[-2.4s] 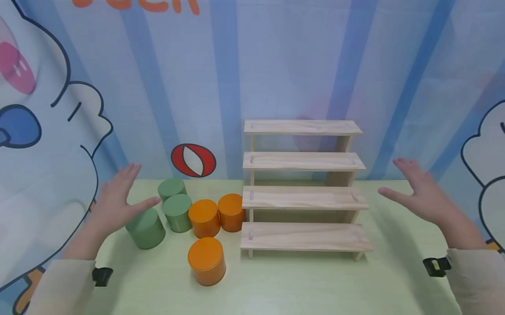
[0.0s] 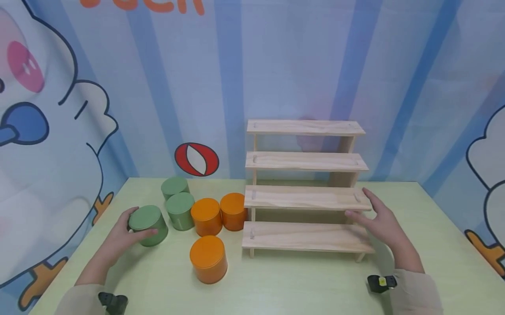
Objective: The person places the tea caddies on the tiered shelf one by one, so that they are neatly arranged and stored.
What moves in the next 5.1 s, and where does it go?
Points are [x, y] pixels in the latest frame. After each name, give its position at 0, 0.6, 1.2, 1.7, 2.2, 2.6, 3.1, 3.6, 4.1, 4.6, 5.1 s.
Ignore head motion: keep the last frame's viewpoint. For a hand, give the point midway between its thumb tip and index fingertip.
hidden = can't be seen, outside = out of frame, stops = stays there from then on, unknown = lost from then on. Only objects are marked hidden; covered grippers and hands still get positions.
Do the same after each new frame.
green tea caddy: [148, 226] [148, 225] [149, 225] [144, 225] [146, 209] [158, 196] [189, 179] [221, 170] [248, 155] [275, 147] [299, 145]
left hand: [154, 213] [155, 215] [155, 214] [150, 212] [155, 198] [165, 186] [193, 171] [224, 161] [249, 148] [275, 140] [296, 137]

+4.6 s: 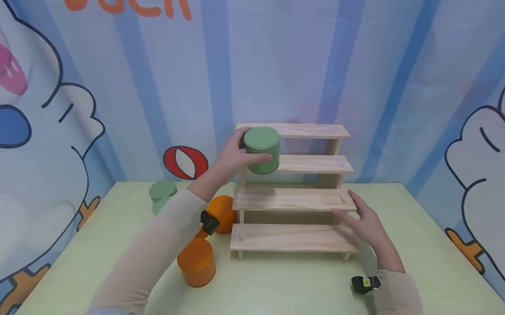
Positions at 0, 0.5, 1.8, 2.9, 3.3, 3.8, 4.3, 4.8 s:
green tea caddy: [262, 150] [285, 147] [310, 150] [314, 150] stops
left hand: [262, 143] [283, 140] [307, 142] [310, 142] [307, 142] [301, 153] [292, 174] [257, 188]

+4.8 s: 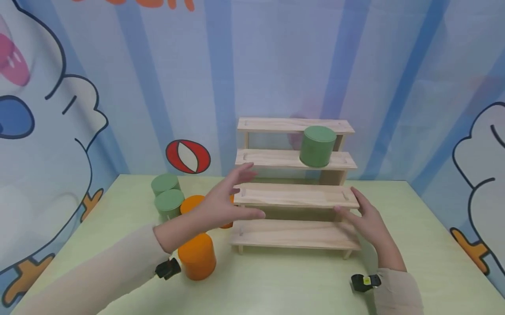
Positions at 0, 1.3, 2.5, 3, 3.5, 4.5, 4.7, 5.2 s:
orange tea caddy: [197, 256] [197, 256] [196, 255] [197, 256] [197, 256] [196, 253] [196, 245] [193, 222]
left hand: [258, 184] [205, 223] [204, 232] [204, 238] [204, 242] [203, 237] [202, 231] [200, 210]

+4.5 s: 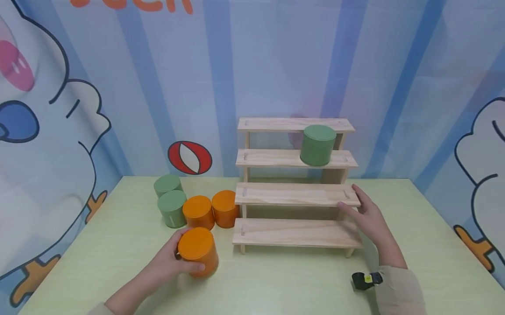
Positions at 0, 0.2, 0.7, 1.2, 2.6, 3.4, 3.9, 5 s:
orange tea caddy: [198, 252] [198, 245] [195, 221] [204, 202] [248, 150] [270, 144] [274, 144] [280, 144]
left hand: [205, 237] [204, 231] [201, 210] [211, 192] [251, 145] [272, 137] [276, 138] [281, 138]

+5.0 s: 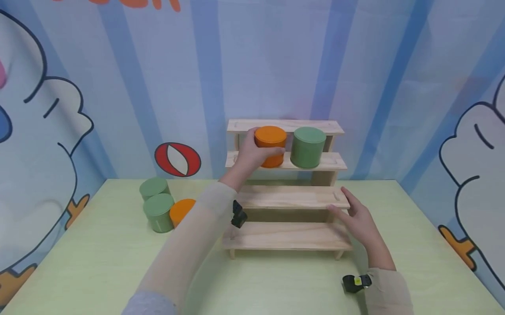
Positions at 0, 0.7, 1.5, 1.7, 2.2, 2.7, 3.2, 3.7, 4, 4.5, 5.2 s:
left hand: [271, 140] [267, 137] [244, 146] [234, 150] [213, 168] [192, 185] [167, 193] [157, 195] [159, 196] [162, 200] unknown

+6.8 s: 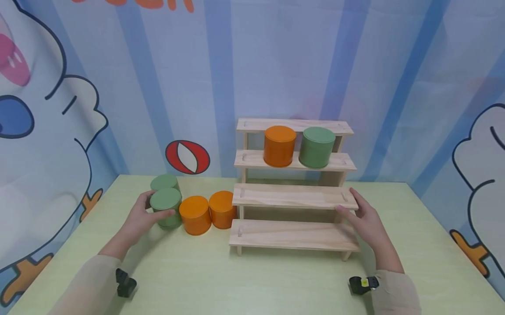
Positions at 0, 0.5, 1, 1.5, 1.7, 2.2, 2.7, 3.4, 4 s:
green tea caddy: [167, 208] [164, 203] [161, 195] [175, 190] [183, 191] [202, 190] [226, 190] [261, 185] [295, 189]
left hand: [172, 196] [169, 192] [166, 184] [180, 180] [186, 180] [204, 180] [228, 179] [262, 175] [292, 179]

